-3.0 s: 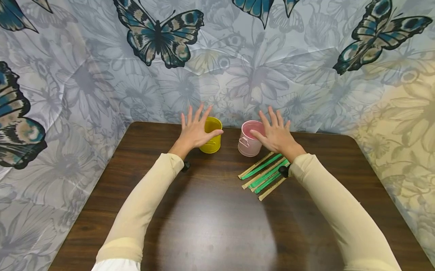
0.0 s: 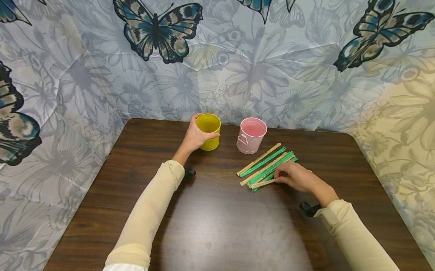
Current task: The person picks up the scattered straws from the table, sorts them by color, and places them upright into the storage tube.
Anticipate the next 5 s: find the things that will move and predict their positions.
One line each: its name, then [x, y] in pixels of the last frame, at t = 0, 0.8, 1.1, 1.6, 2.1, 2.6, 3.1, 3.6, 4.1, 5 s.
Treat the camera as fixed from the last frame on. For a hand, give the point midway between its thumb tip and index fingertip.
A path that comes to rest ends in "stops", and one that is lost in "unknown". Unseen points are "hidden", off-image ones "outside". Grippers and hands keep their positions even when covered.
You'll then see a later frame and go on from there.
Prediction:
tan paper-wrapped straw: [281, 179] [267, 154] [257, 145] [245, 127] [230, 111] [208, 105] [201, 122] [198, 128] stops
right hand: [281, 181] [268, 153] [259, 145] [248, 124] [233, 110] [210, 104] [205, 121] [209, 125] [233, 132] [265, 170]

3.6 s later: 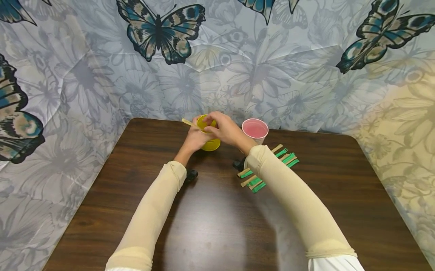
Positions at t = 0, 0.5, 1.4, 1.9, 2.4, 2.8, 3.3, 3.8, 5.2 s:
tan paper-wrapped straw: [259, 181] [259, 181] [259, 181] [273, 173] [273, 173] [269, 173] [260, 165] [248, 151] [212, 100]
right hand: [211, 125] [234, 133] [267, 171] [273, 177] [274, 178] [269, 177] [261, 166] [247, 150] [214, 100]

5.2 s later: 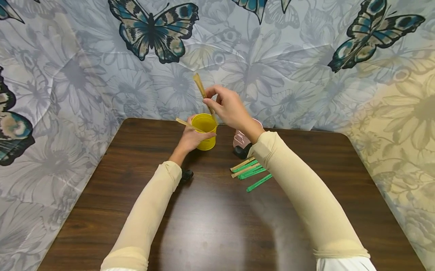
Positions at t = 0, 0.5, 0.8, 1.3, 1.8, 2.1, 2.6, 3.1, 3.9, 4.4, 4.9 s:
tan paper-wrapped straw: [207, 99] [199, 111] [200, 116] [192, 126] stops
tan paper-wrapped straw: [255, 166] [255, 166] [255, 166] [255, 166] [255, 166] [255, 166] [255, 166] [261, 163] [262, 165] [260, 162] [252, 152]
right hand: [209, 99] [200, 108] [201, 114] [206, 116] [224, 131] [238, 143] [253, 159] [262, 164] [263, 167] [262, 165] [252, 153]

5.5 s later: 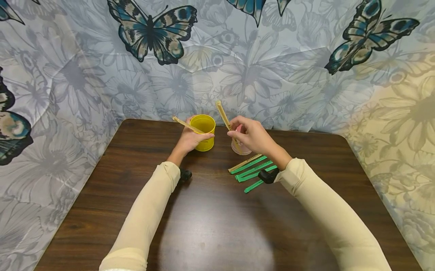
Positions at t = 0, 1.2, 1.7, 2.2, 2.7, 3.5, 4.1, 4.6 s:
tan paper-wrapped straw: [231, 129] [203, 95] [198, 107] [197, 111] [191, 118] stops
right hand: [235, 132] [208, 99] [203, 109] [202, 111] [205, 114] [241, 133] [254, 158] [255, 160]

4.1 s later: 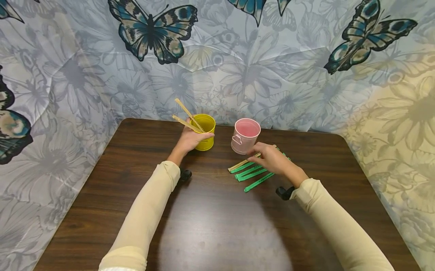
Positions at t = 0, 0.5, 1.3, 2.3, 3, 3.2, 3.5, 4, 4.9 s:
tan paper-wrapped straw: [253, 157] [253, 158] [255, 160] [250, 151] [227, 125] [221, 117] [212, 104] [203, 100] [201, 119]
right hand: [254, 158] [255, 159] [256, 162] [251, 152] [230, 125] [224, 116] [217, 103] [206, 99] [207, 120]

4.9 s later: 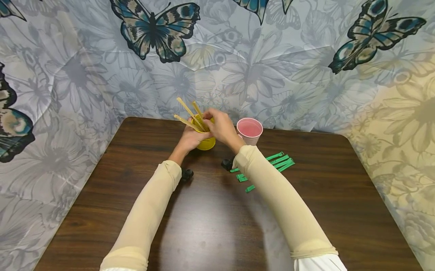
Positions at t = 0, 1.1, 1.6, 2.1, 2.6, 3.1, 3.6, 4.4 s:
tan paper-wrapped straw: [203, 118] [196, 122] stops
green paper-wrapped straw: [253, 187] [253, 187] [253, 187] [253, 187] [278, 180] [282, 179] [278, 178] [278, 179]
left hand: [215, 123] [211, 126] [202, 135] [227, 145] [249, 129] [253, 125] [256, 127] [257, 129]
right hand: [209, 119] [230, 138] [249, 159] [267, 173] [271, 180] [270, 184] stops

